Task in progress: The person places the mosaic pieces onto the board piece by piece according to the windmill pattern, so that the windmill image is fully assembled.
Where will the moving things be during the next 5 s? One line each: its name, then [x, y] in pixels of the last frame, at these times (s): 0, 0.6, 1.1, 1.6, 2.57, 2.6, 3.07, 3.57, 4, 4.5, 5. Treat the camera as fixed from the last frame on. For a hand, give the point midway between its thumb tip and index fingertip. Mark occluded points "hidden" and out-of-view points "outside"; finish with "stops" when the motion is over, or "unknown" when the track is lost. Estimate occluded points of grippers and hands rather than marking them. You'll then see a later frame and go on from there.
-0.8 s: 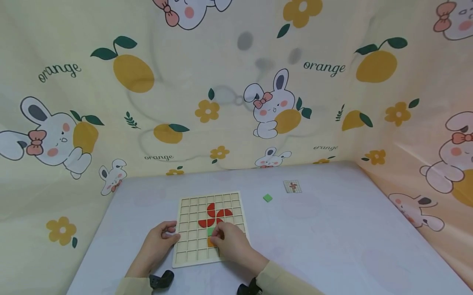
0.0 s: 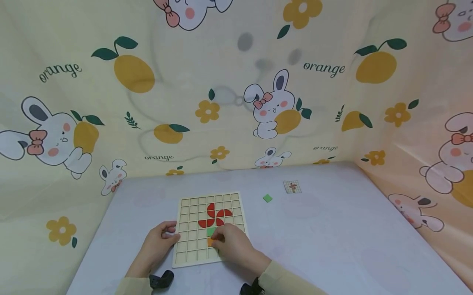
green square tile: [268, 198] [268, 198] [268, 198] [268, 198] [267, 198] [267, 198] [265, 200] [265, 205] [265, 206] [264, 207] [252, 215]
right hand: [216, 242] [216, 241] [215, 240] [216, 239] [270, 197] [271, 197] [271, 201] [272, 207] [271, 207] [271, 208] [259, 213]

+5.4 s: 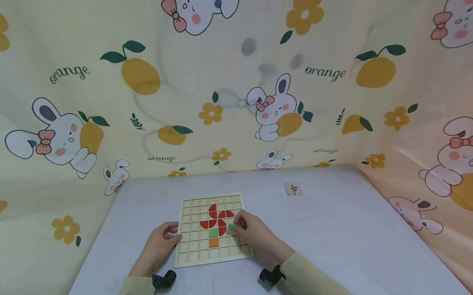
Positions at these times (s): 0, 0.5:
green square tile: [232, 228] [215, 252]
right hand: [238, 226] [221, 249]

